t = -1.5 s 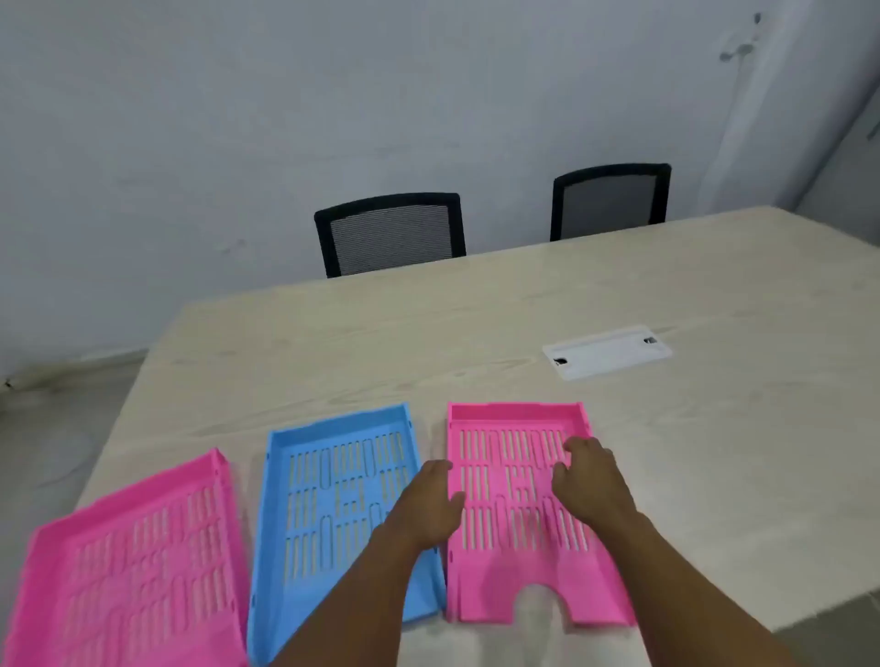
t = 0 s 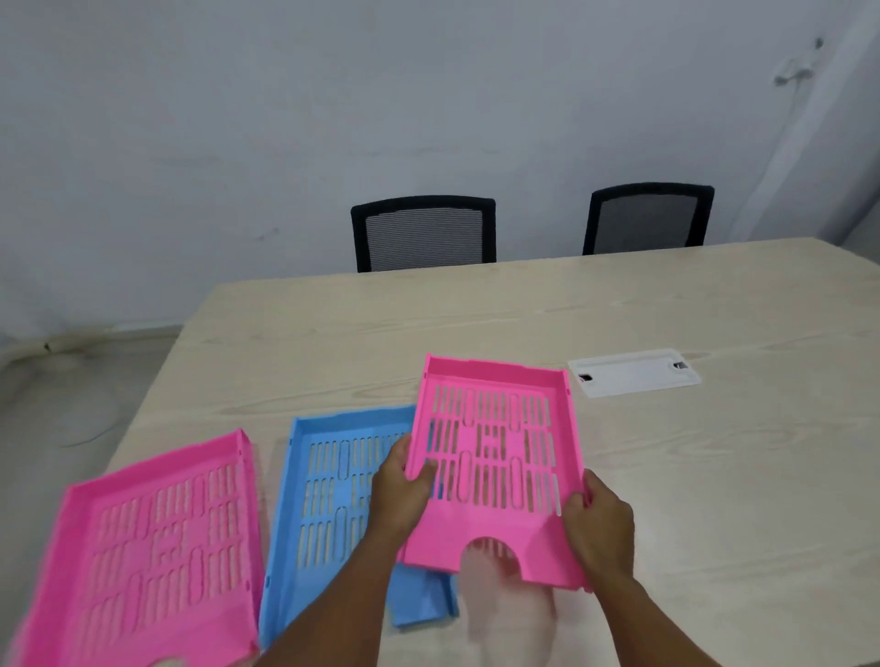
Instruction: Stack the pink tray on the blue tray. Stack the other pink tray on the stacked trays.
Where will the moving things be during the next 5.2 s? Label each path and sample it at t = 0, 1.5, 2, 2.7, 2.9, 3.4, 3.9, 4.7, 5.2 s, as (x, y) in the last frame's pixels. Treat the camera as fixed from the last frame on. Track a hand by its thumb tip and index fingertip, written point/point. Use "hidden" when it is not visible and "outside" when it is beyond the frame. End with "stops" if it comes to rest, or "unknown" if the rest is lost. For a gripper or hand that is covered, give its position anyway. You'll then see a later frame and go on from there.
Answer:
pink plastic tray: (492, 461) (360, 492) (358, 488) (360, 490) (361, 490) (360, 488) (373, 489) stops
pink plastic tray: (162, 554) (162, 554) (162, 554) (162, 554) (162, 554) (162, 554) (162, 554) (153, 565) (110, 553)
left hand: (433, 461)/(413, 436) (294, 513)/(263, 492) (288, 506)/(261, 486) (287, 506)/(260, 484) (288, 509)/(262, 488) (278, 519)/(260, 489) (197, 537)/(190, 507) (49, 652)/(25, 608) outside
right hand: (583, 502)/(575, 506) (443, 508)/(431, 510) (441, 505)/(431, 513) (438, 509)/(432, 517) (439, 503)/(430, 509) (430, 492)/(436, 462) (335, 481)/(332, 464) (203, 576)/(238, 515) (196, 526)/(173, 508)

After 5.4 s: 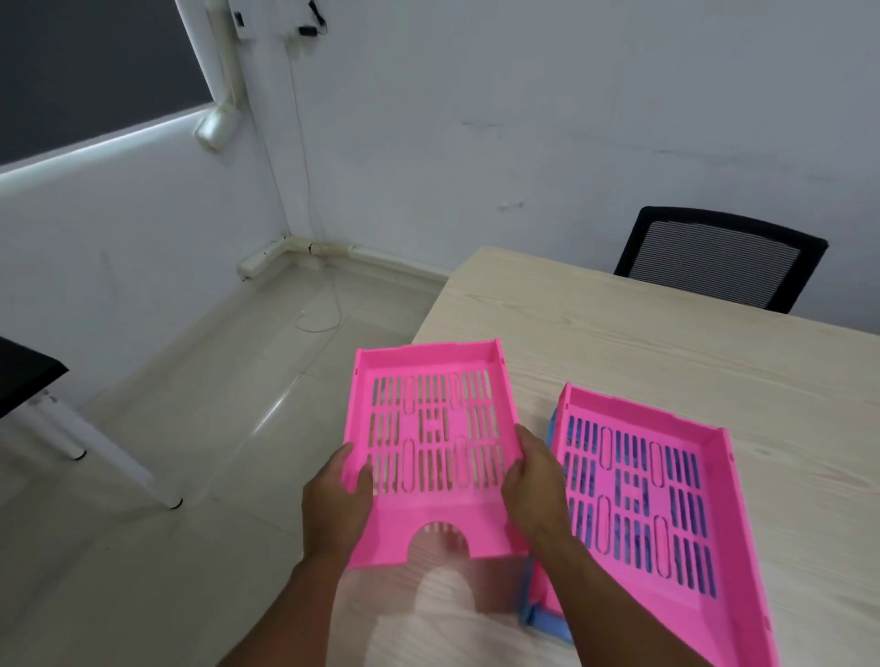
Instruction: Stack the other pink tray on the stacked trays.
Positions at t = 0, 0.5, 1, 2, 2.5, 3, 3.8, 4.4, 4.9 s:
pink plastic tray: (635, 512) (635, 512) (635, 512) (635, 512) (635, 512) (635, 512) (645, 528) (630, 536) (536, 568)
blue plastic tray: (624, 531) (624, 531) (624, 531) (624, 531) (624, 531) (624, 531) (640, 550) (626, 559) (537, 588)
pink plastic tray: (433, 443) (532, 436) (655, 487) (664, 500) (658, 498) (655, 499) (651, 499) (634, 507) (531, 537)
left hand: (367, 470)/(351, 445) (465, 439)/(451, 409) (586, 489)/(569, 453) (593, 503)/(584, 468) (585, 476)/(583, 476) (602, 472)/(577, 465) (603, 492)/(579, 494) (577, 514)/(575, 507) (474, 598)/(469, 574)
right hand: (520, 464)/(504, 429) (639, 481)/(639, 441) (791, 551)/(772, 502) (798, 554)/(780, 514) (790, 527)/(748, 529) (768, 522)/(752, 533) (774, 521)/(716, 536) (746, 540)/(701, 544) (637, 542)/(597, 548)

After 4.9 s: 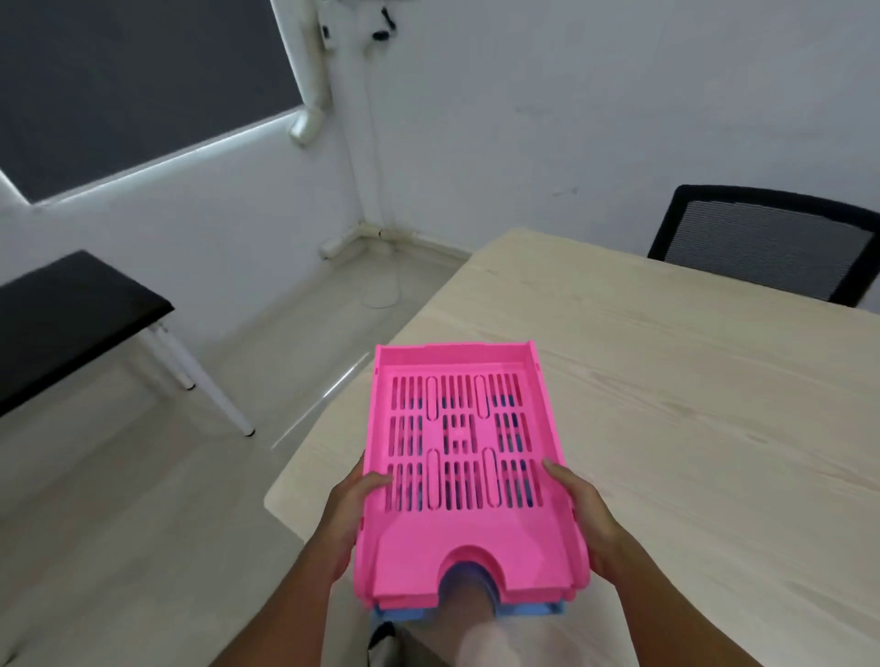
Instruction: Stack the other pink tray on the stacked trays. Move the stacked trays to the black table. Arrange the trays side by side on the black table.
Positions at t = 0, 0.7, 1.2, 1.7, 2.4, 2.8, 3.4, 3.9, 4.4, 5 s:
pink plastic tray: (462, 483) (212, 491) (85, 492) outside outside outside outside stops
blue plastic tray: (462, 501) (223, 506) (102, 507) outside outside outside outside stops
pink plastic tray: (461, 457) (221, 466) (95, 475) outside outside outside outside outside outside (35, 288)
left hand: (388, 480)/(394, 467) (105, 526)/(120, 498) outside outside outside outside outside outside outside outside
right hand: (538, 466)/(516, 474) (252, 445)/(265, 458) (118, 429)/(128, 450) outside/(15, 343) outside outside outside outside outside (53, 249)/(46, 250)

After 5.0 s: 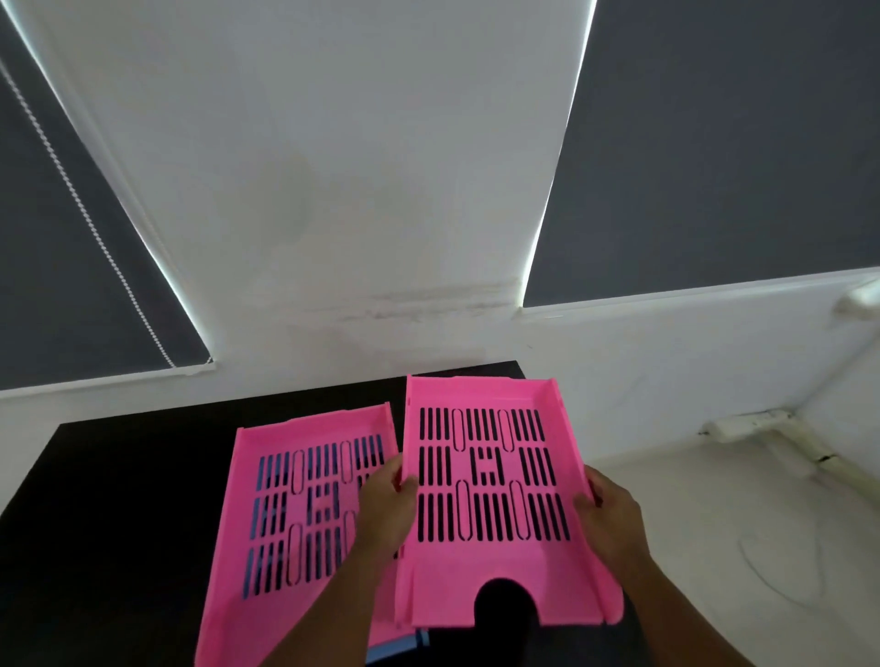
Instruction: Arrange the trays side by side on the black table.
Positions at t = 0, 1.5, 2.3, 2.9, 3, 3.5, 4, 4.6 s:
pink plastic tray: (316, 523) (316, 523) (316, 523) (333, 522) (330, 515) (231, 517) (192, 565) (208, 578)
pink plastic tray: (491, 488) (500, 505) stops
left hand: (416, 477)/(421, 458) (451, 485)/(448, 454) (246, 551)/(244, 531) (232, 546)/(246, 543) (221, 545)/(236, 541) (55, 577)/(76, 562) outside outside
right hand: (580, 494)/(562, 478) (562, 471)/(553, 463) (414, 511)/(418, 497) (398, 528)/(398, 517) (390, 525)/(389, 518) (266, 523)/(259, 527) (186, 560)/(177, 549) (191, 594)/(163, 596)

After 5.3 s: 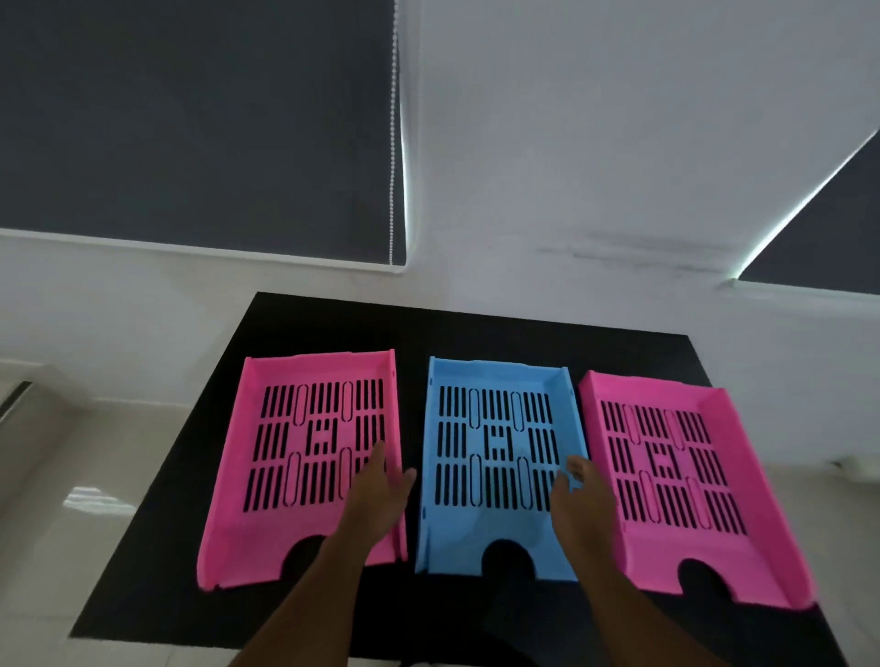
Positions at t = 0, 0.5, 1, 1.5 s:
blue plastic tray: (500, 461) (517, 461) (521, 460) (521, 450)
left hand: (415, 470)/(388, 443) (448, 473)/(422, 442) (452, 469)/(431, 436) (454, 456)/(433, 426)
right hand: (562, 476)/(569, 456) (601, 497)/(634, 476) (605, 496)/(619, 467) (608, 492)/(620, 459)

